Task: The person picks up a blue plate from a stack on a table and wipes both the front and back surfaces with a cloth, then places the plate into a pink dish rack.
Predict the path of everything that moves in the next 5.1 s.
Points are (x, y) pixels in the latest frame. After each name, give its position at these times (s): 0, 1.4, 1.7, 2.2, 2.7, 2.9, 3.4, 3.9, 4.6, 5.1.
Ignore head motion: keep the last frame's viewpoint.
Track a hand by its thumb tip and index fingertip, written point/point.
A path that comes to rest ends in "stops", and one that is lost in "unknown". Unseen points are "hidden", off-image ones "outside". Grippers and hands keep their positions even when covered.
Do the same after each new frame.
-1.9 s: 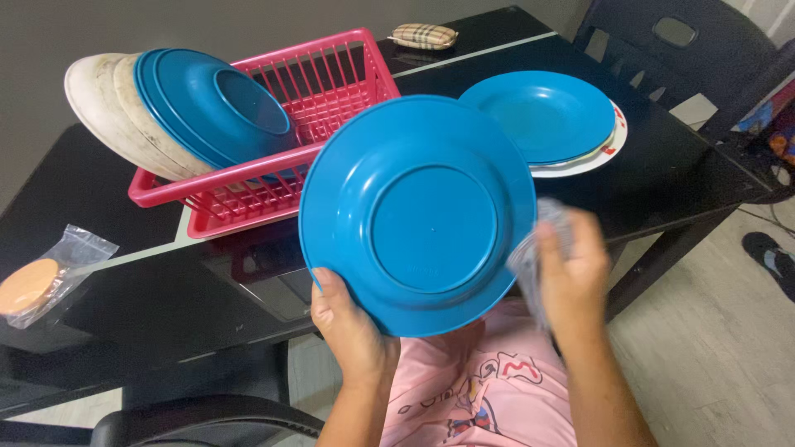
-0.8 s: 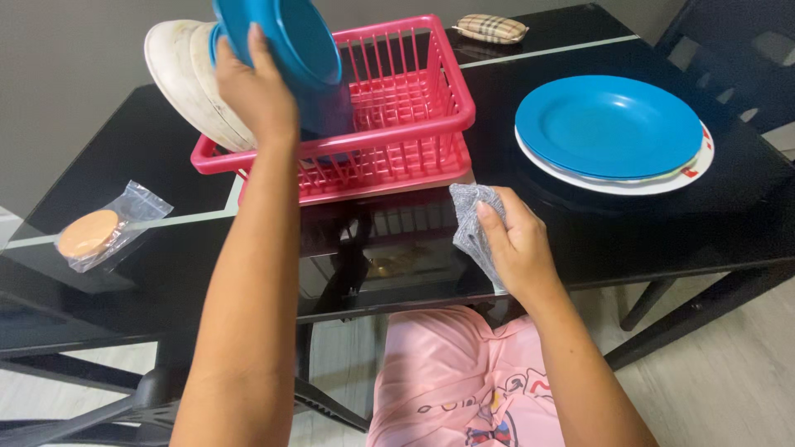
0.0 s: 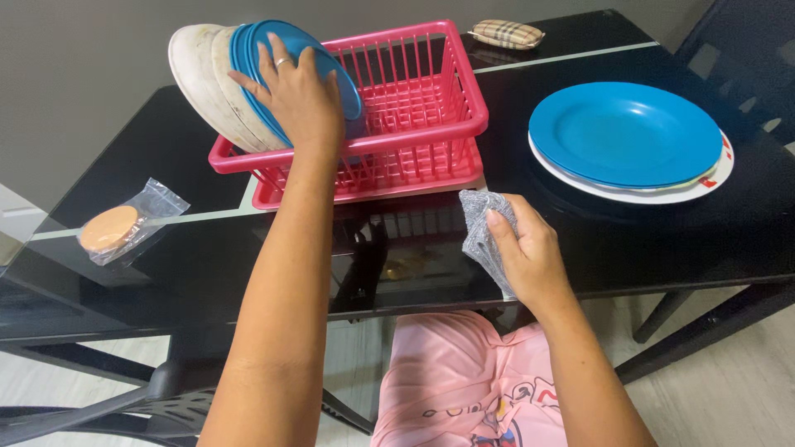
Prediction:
blue plastic plate: (625, 133) (648, 108) (598, 114) (575, 335) (543, 333) (543, 324) (478, 261) (476, 262) (553, 338) (558, 347)
gray cloth: (487, 232) (556, 278) (629, 289) (523, 303) (585, 260) (517, 291) (486, 309) (485, 313) (612, 278) (551, 296)
left hand: (329, 73)/(313, 51) (558, 77)/(564, 71) (426, 139)/(441, 110) (458, 328)/(484, 298) (445, 318)/(474, 296) (446, 311)/(474, 289) (374, 284)/(403, 273) (371, 278)/(403, 260) (450, 319)/(485, 303) (459, 321)/(489, 304)
right hand: (491, 214)/(488, 202) (476, 238)/(480, 222) (709, 240)/(676, 222) (501, 309)/(501, 261) (555, 261)/(594, 214) (472, 306)/(487, 253) (448, 344)/(447, 290) (443, 349)/(442, 295) (546, 276)/(581, 225) (502, 305)/(529, 255)

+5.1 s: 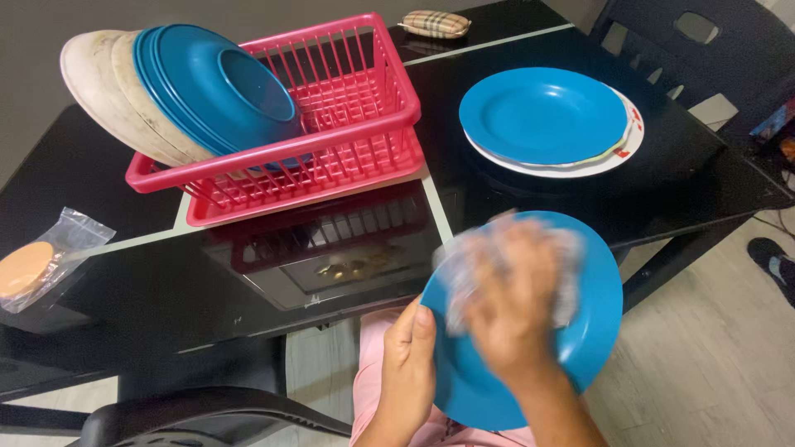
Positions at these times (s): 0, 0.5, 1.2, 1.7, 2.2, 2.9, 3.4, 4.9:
blue plastic plate: (520, 320) (510, 315) (515, 316) (512, 322) (433, 262) (515, 303) (504, 304) (435, 239)
gray cloth: (509, 273) (498, 268) (484, 280) (536, 249) (506, 270) (471, 231) (479, 208) (473, 292)
left hand: (426, 310)/(453, 290) (411, 310)/(437, 285) (426, 311)/(456, 292) (424, 318)/(453, 297) (333, 293)/(366, 270) (413, 312)/(438, 285) (425, 296)/(436, 279) (328, 286)/(361, 249)
right hand: (465, 289)/(484, 236) (457, 286)/(464, 235) (454, 294)/(465, 242) (479, 261)/(502, 208) (451, 297)/(453, 245) (414, 287)/(410, 227) (431, 226)/(456, 196) (431, 327)/(424, 266)

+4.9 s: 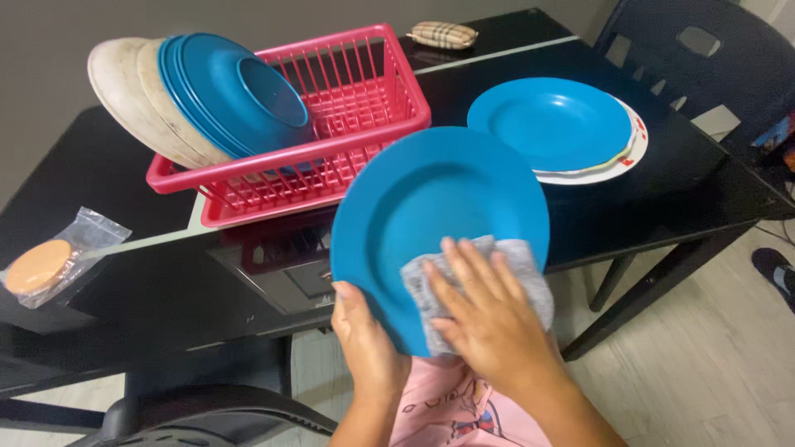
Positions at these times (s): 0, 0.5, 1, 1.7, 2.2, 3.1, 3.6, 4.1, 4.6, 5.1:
blue plastic plate: (440, 241) (457, 242) (478, 278) (503, 288) (457, 247) (510, 300) (511, 300) (436, 250) (433, 242) (502, 298)
gray cloth: (476, 292) (446, 292) (555, 220) (535, 213) (449, 297) (489, 227) (497, 211) (514, 246) (512, 260) (553, 234)
left hand: (338, 283)/(369, 250) (343, 278)/(382, 256) (367, 302)/(385, 264) (395, 297)/(432, 278) (341, 282)/(380, 259) (407, 308)/(440, 290) (407, 304)/(441, 283) (326, 281)/(366, 258) (320, 283)/(359, 252) (404, 277)/(424, 262)
right hand: (435, 326)/(429, 267) (404, 334)/(399, 269) (536, 223)/(563, 170) (466, 243)/(489, 181) (410, 358)/(400, 292) (451, 242)/(465, 190) (438, 250)/(427, 212) (460, 271)/(463, 219) (465, 284)/(471, 237) (534, 239)/(544, 183)

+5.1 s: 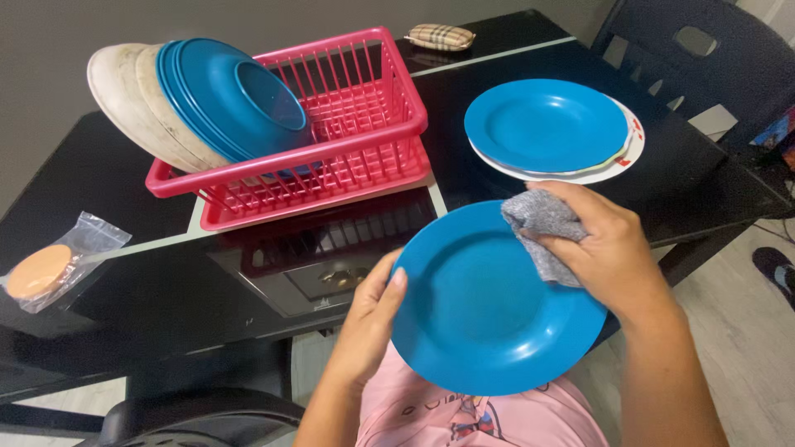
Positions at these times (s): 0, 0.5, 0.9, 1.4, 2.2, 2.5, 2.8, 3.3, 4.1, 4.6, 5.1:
blue plastic plate: (497, 297) (510, 295) (499, 281) (481, 275) (449, 258) (463, 277) (500, 307) (514, 315) (486, 302) (481, 299) (511, 339)
gray cloth: (547, 232) (543, 210) (528, 205) (507, 225) (447, 300) (524, 252) (509, 259) (523, 258) (569, 250) (553, 254) (544, 268)
left hand: (399, 277)/(419, 261) (405, 296)/(433, 283) (397, 301)/(424, 281) (379, 296)/(404, 283) (341, 277)/(371, 271) (359, 290)/(391, 282) (394, 315)/(421, 302) (409, 327)/(434, 305) (384, 311)/(412, 297) (379, 312)/(410, 304) (428, 286)/(449, 275)
right hand: (528, 238)/(537, 181) (486, 226)/(511, 163) (478, 221)/(503, 162) (460, 255)/(486, 182) (425, 350)/(409, 279) (482, 277)/(510, 210) (471, 282)/(490, 218) (483, 272)/(514, 216) (527, 266)/(570, 206) (537, 265)/(578, 205) (537, 276)/(528, 226)

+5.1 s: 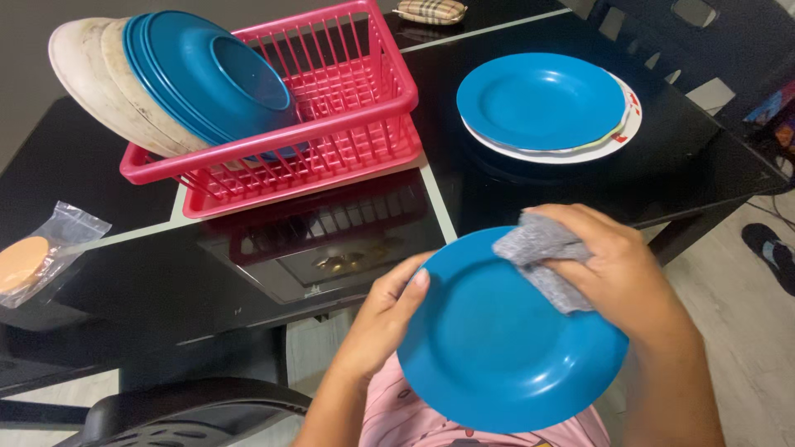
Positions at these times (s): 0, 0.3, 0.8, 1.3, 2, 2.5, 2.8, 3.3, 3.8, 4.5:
blue plastic plate: (512, 328) (531, 316) (476, 275) (440, 248) (428, 232) (499, 289) (522, 296) (512, 287) (469, 254) (429, 239)
gray cloth: (547, 255) (499, 233) (577, 234) (447, 294) (495, 248) (558, 235) (539, 217) (492, 224) (444, 274) (477, 282)
left hand: (426, 275)/(446, 262) (442, 285)/(457, 277) (370, 275)/(402, 276) (332, 280)/(359, 272) (323, 278)/(352, 257) (388, 278)/(410, 262) (412, 294)/(441, 277) (406, 301)/(437, 287) (367, 286)/(389, 268) (318, 291)/(349, 257)
right hand: (539, 262)/(531, 210) (466, 270)/(455, 205) (581, 243)/(603, 188) (419, 342)/(413, 268) (468, 285)/(482, 222) (553, 236)/(559, 173) (513, 234)/(518, 161) (456, 263)/(466, 188) (426, 320)/(411, 254) (445, 322)/(436, 255)

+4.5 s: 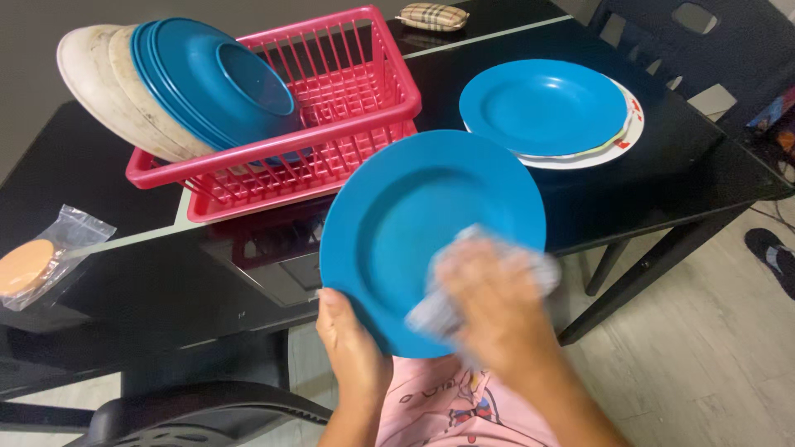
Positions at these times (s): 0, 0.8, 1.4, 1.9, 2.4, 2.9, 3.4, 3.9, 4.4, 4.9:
blue plastic plate: (434, 243) (525, 306) (513, 304) (438, 257) (444, 253) (489, 291) (513, 306) (498, 288) (478, 276) (477, 274)
gray cloth: (481, 286) (516, 221) (489, 231) (489, 281) (476, 292) (560, 229) (472, 259) (497, 234) (484, 263) (495, 251)
left hand: (324, 293)/(355, 261) (415, 303)/(442, 282) (404, 305)/(438, 292) (326, 291)/(360, 262) (333, 293)/(364, 264) (391, 289)/(405, 274) (404, 297)/(428, 273) (380, 293)/(412, 266) (358, 291)/(390, 264) (354, 286)/(384, 261)
right hand: (449, 325)/(441, 259) (479, 262)/(474, 196) (455, 258)/(460, 200) (459, 326)/(446, 262) (454, 327)/(436, 274) (557, 225)/(563, 182) (449, 297)/(427, 240) (477, 268)/(481, 199) (458, 296)/(460, 226) (457, 286)/(467, 217)

